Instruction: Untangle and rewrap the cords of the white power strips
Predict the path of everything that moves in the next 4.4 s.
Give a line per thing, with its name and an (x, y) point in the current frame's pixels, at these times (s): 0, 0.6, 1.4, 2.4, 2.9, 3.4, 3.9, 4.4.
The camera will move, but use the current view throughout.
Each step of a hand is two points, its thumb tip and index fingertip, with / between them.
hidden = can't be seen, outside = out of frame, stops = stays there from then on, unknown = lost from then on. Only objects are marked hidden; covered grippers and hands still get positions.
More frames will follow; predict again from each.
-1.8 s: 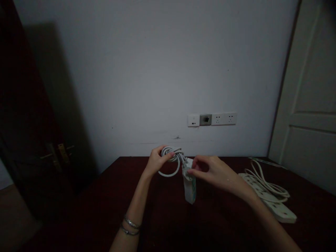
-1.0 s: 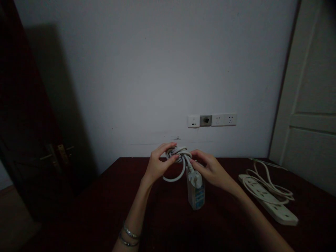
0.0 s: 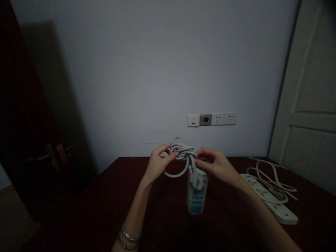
white power strip with blue sockets and cord: (197, 191) (191, 194) (192, 192) (202, 202) (203, 216) (193, 191) (197, 199) (198, 194)
left hand: (178, 153)/(177, 147) (179, 154)/(180, 152) (184, 161)/(185, 155) (181, 161)/(185, 158) (181, 168)/(183, 165) (183, 152)/(181, 154) (184, 154)/(184, 159) (182, 154)/(182, 156)
right hand: (193, 162)/(193, 161) (197, 165)/(192, 159) (197, 166)/(193, 163) (199, 169)/(197, 166) (196, 166)/(194, 163) (196, 167)/(190, 159) (192, 169)/(189, 166) (195, 162)/(191, 156)

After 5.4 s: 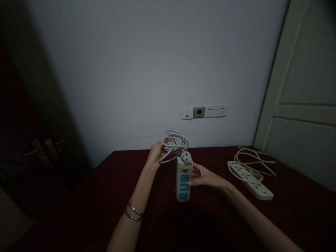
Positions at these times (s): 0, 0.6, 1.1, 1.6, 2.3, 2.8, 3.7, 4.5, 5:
white power strip with blue sockets and cord: (184, 178) (181, 180) (181, 190) (181, 190) (201, 185) (212, 176) (218, 167) (218, 159) (221, 167)
left hand: (168, 139)/(167, 143) (169, 137)/(169, 143) (180, 137)/(180, 141) (173, 123)/(170, 129) (150, 122)/(152, 126) (154, 138)/(155, 140) (163, 161)/(167, 156) (161, 161)/(168, 168) (162, 166)/(166, 167)
right hand: (192, 183)/(182, 164) (177, 155)/(176, 131) (184, 133)/(180, 138) (182, 140)/(169, 149) (189, 156)/(185, 162) (196, 149)/(193, 155) (194, 144)/(197, 151) (203, 138)/(201, 138) (206, 147)/(205, 147)

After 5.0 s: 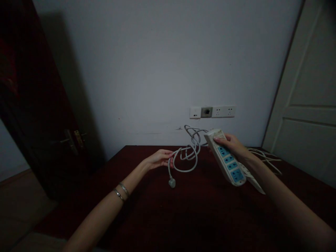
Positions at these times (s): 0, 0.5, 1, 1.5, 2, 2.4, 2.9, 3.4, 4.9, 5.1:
white power strip with blue sockets and cord: (225, 157) (220, 154) (215, 151) (217, 151) (217, 159) (213, 159) (211, 162) (211, 166) (205, 159) (206, 159)
left hand: (173, 155)/(176, 157) (179, 157)/(178, 162) (180, 159)/(182, 155) (187, 167)/(185, 167) (188, 150)/(188, 151) (181, 153)/(182, 157) (185, 168)/(181, 164) (184, 145)/(180, 148) (185, 150)/(181, 151) (187, 152)/(183, 153)
right hand: (213, 139)/(211, 140) (213, 140)/(212, 138) (217, 133)/(210, 131) (220, 130)/(212, 134) (217, 141)/(212, 143) (215, 141)/(208, 142) (214, 143)/(207, 144) (215, 148)/(205, 147) (211, 141)/(200, 142) (212, 140)/(202, 142)

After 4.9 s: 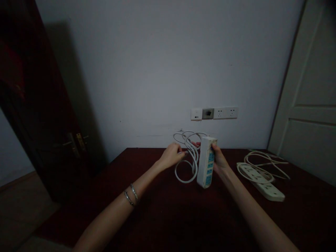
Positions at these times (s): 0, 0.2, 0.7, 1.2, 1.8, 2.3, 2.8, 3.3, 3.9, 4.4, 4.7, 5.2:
white power strip with blue sockets and cord: (206, 162) (207, 162) (208, 166) (211, 168) (209, 162) (215, 164) (237, 178) (230, 176) (216, 178) (211, 177) (211, 178) (208, 177)
left hand: (185, 153)/(182, 154) (187, 155)/(183, 156) (191, 161)/(195, 157) (188, 162)/(190, 164) (192, 181)/(198, 176) (183, 184)/(185, 178) (147, 150)/(146, 151) unknown
right hand: (212, 144)/(200, 145) (213, 143)/(202, 145) (211, 146)/(203, 147) (214, 148)/(202, 149) (215, 139)/(206, 140) (221, 142)/(211, 144) (232, 152)/(223, 154) (225, 153)/(214, 154) (211, 154)/(199, 157) (206, 154)/(196, 154) (206, 155)/(197, 154) (203, 156)/(196, 156)

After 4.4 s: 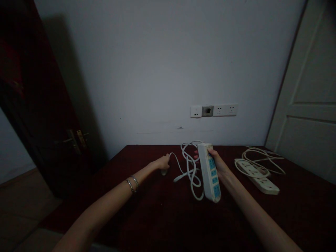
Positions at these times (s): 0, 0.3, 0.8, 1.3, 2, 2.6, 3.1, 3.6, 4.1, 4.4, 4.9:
white power strip with blue sockets and cord: (209, 172) (210, 173) (206, 172) (209, 172) (207, 174) (210, 192) (210, 196) stops
left hand: (168, 168)/(170, 159) (165, 170)/(166, 160) (184, 156)/(182, 165) (179, 148)/(178, 151) (171, 127)/(176, 126) (158, 101)/(161, 95) (167, 101)/(171, 96) (158, 100)/(162, 95) (150, 131)/(152, 131) (155, 146)/(154, 144) (166, 144)/(167, 142)
right hand: (205, 149)/(195, 150) (205, 151)/(196, 150) (202, 151)/(195, 152) (203, 152)/(201, 153) (200, 154)/(199, 155) (195, 168)/(195, 171) (192, 172)/(193, 172) (175, 157)/(177, 160) (183, 148)/(185, 150) stops

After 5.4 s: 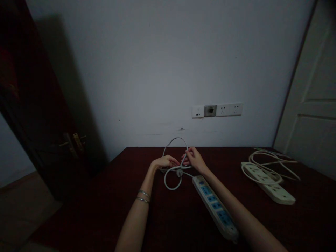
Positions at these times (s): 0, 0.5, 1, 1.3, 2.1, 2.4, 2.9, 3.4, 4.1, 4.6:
white power strip with blue sockets and cord: (214, 205) (213, 204) (213, 204) (213, 204) (212, 204) (213, 202) (212, 204) (214, 207) (216, 166) (249, 106)
left hand: (173, 169)/(180, 167) (178, 172)/(179, 168) (176, 168)/(179, 165) (174, 165)/(178, 167) (175, 165)/(177, 165) (173, 157)/(173, 154) (175, 139)/(176, 140) (165, 113)/(163, 120) (115, 93)/(110, 86) (123, 117)/(119, 101)
right hand: (185, 150)/(187, 152) (188, 149)/(189, 149) (190, 146)/(193, 148) (189, 147)/(192, 148) (200, 140)/(204, 144) (202, 137)/(201, 136) (197, 133)/(189, 133) (191, 140)/(188, 144) (209, 165)/(209, 156) (240, 103)/(245, 101)

